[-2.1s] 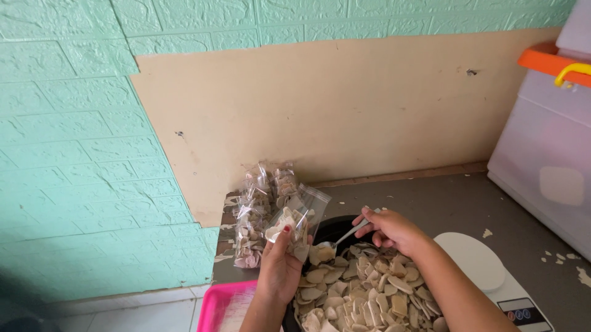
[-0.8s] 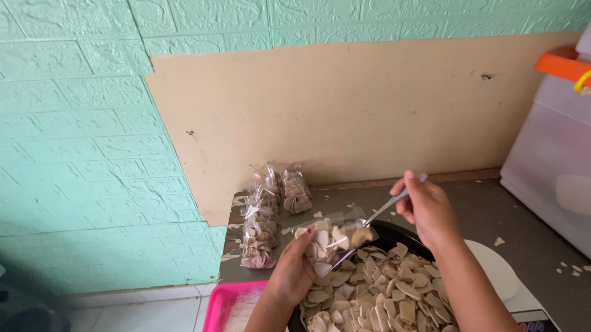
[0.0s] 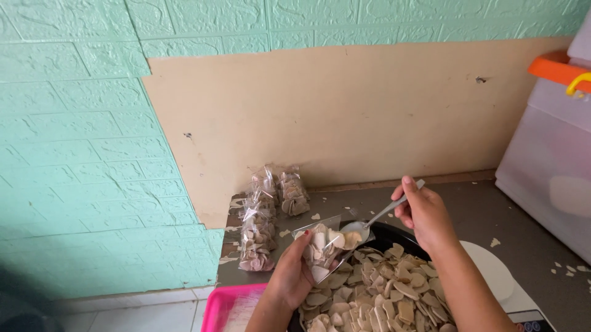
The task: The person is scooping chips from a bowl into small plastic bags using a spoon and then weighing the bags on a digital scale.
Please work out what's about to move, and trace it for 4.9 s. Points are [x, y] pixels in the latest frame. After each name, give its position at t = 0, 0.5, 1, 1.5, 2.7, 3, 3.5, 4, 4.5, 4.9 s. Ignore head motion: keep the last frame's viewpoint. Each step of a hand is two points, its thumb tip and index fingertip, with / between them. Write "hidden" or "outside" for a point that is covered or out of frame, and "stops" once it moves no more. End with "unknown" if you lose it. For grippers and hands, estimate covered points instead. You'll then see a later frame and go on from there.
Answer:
metal spoon: [380, 214] [380, 213] [381, 207] [385, 201] [414, 191] [375, 215] [399, 200] [372, 228] [349, 242] [353, 236]
small clear plastic bag of chips: [323, 245] [326, 244] [320, 244] [321, 237] [318, 235] [319, 239] [319, 235] stops
left hand: [311, 233]/[325, 236] [311, 233]/[323, 235] [307, 233]/[319, 232] [303, 231]/[313, 231] [305, 235]/[316, 228] [309, 236]/[316, 235] [313, 239]/[314, 226] [311, 238]/[309, 232] [307, 239]/[309, 231] [307, 239]/[315, 230]
right hand: [406, 178]/[394, 199] [410, 176]/[397, 198] [418, 176]/[404, 194] [423, 174]/[406, 193] [479, 189]/[446, 195] [415, 192]/[392, 202] [452, 185]/[420, 192] [386, 199]/[378, 208] [353, 224]/[349, 240] [361, 214]/[354, 229]

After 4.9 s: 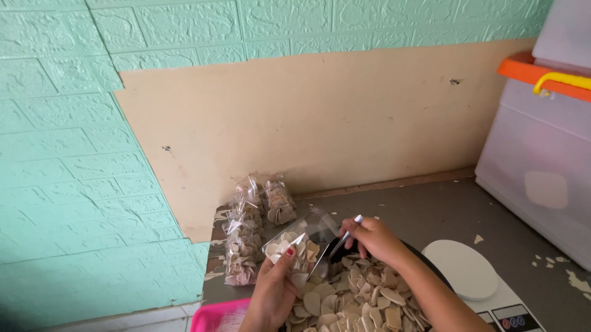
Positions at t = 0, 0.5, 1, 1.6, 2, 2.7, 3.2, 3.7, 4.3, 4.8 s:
metal spoon: [339, 244] [346, 244] [348, 248] [345, 243] [355, 232] [373, 207] [403, 200] hidden hidden hidden
small clear plastic bag of chips: [300, 244] [298, 243] [299, 243] [299, 244] [297, 243] [303, 244] [294, 237] [285, 243] [293, 242] [441, 223]
left hand: [292, 250]/[300, 241] [288, 249]/[295, 241] [288, 250]/[294, 241] [288, 251]/[293, 243] [287, 250]/[291, 244] [295, 245]/[302, 240] [273, 239]/[285, 233] [261, 241]/[283, 232] [266, 246]/[289, 236] [276, 245]/[290, 237]
right hand: [346, 221]/[339, 236] [351, 224]/[345, 234] [355, 218]/[350, 238] [357, 218]/[348, 235] [374, 203]/[363, 220] [407, 181]/[388, 197] [459, 187]/[422, 196] [316, 263]/[302, 236] [311, 250]/[314, 255] [465, 228]/[465, 228]

